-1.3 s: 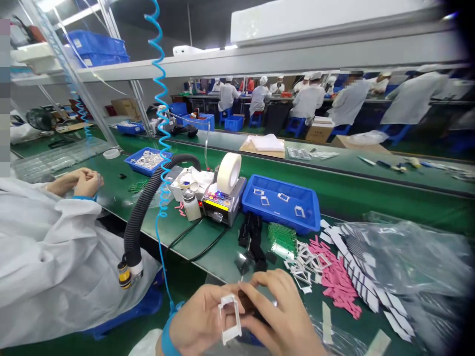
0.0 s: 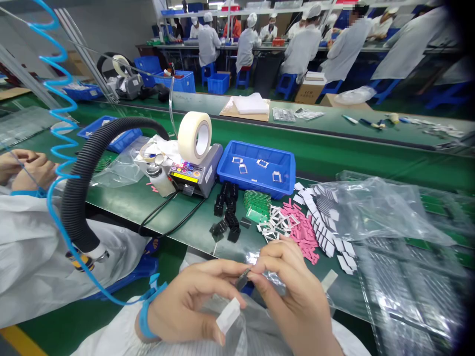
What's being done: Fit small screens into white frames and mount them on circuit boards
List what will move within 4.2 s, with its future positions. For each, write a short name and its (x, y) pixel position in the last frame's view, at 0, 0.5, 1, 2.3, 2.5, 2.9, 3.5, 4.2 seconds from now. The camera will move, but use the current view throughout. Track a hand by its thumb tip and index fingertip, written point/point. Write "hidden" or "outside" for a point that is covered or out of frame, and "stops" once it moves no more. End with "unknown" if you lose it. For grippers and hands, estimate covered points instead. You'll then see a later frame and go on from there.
white plastic frame: (229, 315) (230, 304) (215, 253) (219, 310) (226, 314) (227, 306) (230, 296) (213, 258)
small dark screen: (243, 279) (243, 272) (229, 246) (237, 274) (238, 274) (239, 270) (241, 266) (229, 248)
left hand: (230, 351)/(252, 307) (231, 337)/(250, 298) (209, 250)/(228, 248) (210, 337)/(238, 305) outside/(246, 306) (224, 336)/(246, 300) (225, 315)/(248, 295) (207, 251)/(227, 255)
right hand: (255, 265)/(254, 275) (251, 259)/(253, 270) (258, 262)/(259, 274) (248, 261)/(248, 268) (249, 258)/(249, 266) (248, 255)/(247, 264) (251, 255)/(251, 264) (258, 266)/(256, 275)

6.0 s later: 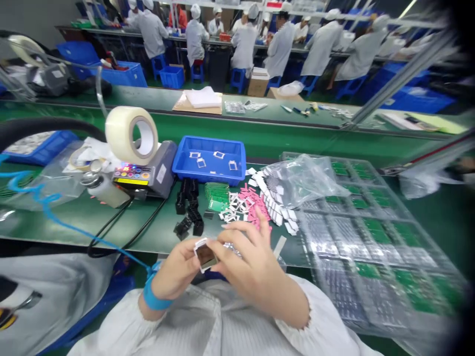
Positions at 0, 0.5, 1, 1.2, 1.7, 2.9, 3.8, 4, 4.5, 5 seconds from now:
white plastic frame: (205, 254) (199, 247) (200, 251) (199, 249) (200, 268) (178, 259) (187, 243) (183, 236) (205, 244) (199, 251)
small dark screen: (206, 255) (199, 247) (200, 251) (199, 249) (200, 268) (178, 259) hidden hidden hidden hidden
white backing plate: hidden hidden (282, 213) (278, 215) (229, 251) (204, 245) (192, 243) (189, 237) (204, 241) (199, 249)
left hand: (201, 259)/(217, 246) (191, 246)/(205, 236) (194, 248)/(208, 240) (191, 247)/(206, 240) (190, 266)/(212, 257) (167, 260)/(190, 253) (193, 251)/(197, 233) (195, 241)/(197, 231) (198, 240)/(211, 234) (193, 251)/(206, 237)
right hand: (213, 259)/(208, 244) (205, 284)/(209, 229) (280, 221)/(276, 218) (282, 217)/(281, 215) (232, 240)/(226, 237) (217, 243)/(210, 233) (193, 250)/(186, 245) (182, 248)/(180, 238) (258, 229)/(258, 231) (254, 226)/(252, 227)

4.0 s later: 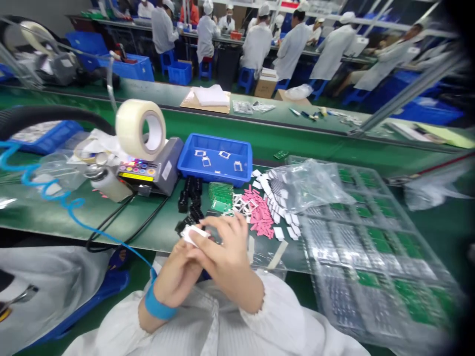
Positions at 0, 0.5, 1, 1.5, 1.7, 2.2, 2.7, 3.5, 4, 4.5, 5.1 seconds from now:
white plastic frame: (189, 234) (210, 243) (205, 250) (199, 250) (184, 244) (158, 254) (111, 268) (109, 260) (154, 255) (162, 247) (161, 259)
small dark screen: hidden hidden hidden hidden hidden hidden hidden (107, 258) (154, 255) (162, 247) hidden
white backing plate: (195, 235) (210, 240) (205, 248) (199, 249) (184, 243) (158, 253) (111, 267) hidden hidden hidden (161, 258)
pink connector strip: hidden (259, 230) (256, 229) (201, 264) (185, 259) (169, 257) hidden hidden hidden hidden hidden
piece of clear tape: hidden hidden hidden hidden hidden hidden hidden (118, 227) (158, 247) (168, 239) hidden
left hand: (200, 240)/(202, 229) (204, 239)/(216, 234) (200, 250)/(212, 237) (193, 252)/(208, 240) (178, 246)/(195, 236) (159, 263)/(156, 230) (103, 282)/(101, 266) (102, 264)/(106, 250) (146, 254)/(157, 240) (158, 246)/(164, 238) (157, 257)/(170, 242)
right hand: (189, 246)/(187, 236) (262, 231)/(261, 234) (259, 228)/(257, 230) (211, 250)/(205, 261) (193, 252)/(187, 259) (168, 259)/(168, 253) (108, 261)/(117, 246) (121, 217)/(134, 224) (159, 245)/(160, 256) (169, 234)/(170, 242) (166, 278)/(162, 269)

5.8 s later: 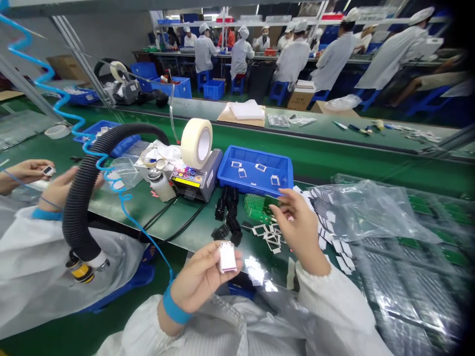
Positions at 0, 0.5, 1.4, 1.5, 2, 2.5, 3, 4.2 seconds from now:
white plastic frame: (227, 257) (222, 269) hidden hidden hidden hidden hidden hidden
green circuit board: (272, 206) (222, 253) (307, 151) (304, 159) (310, 164) (321, 172) (321, 172) hidden
white plastic frame: hidden hidden hidden hidden hidden (267, 228) (203, 272) (125, 267)
small dark screen: hidden (247, 227) (247, 227) (247, 227) (247, 227) (247, 227) (236, 239) (124, 283)
left hand: (221, 249)/(229, 245) (221, 259)/(226, 252) (212, 230)/(218, 226) (210, 234)/(213, 232) (216, 242)/(217, 239) (228, 254)/(229, 244) (201, 266)/(206, 256) (128, 265)/(134, 265)
right hand: (271, 206)/(271, 196) (240, 278)/(227, 266) (308, 166)/(310, 161) (304, 163)/(307, 162) (299, 166)/(297, 165) (265, 228)/(261, 232) (237, 246)/(240, 236) (119, 287)/(120, 280)

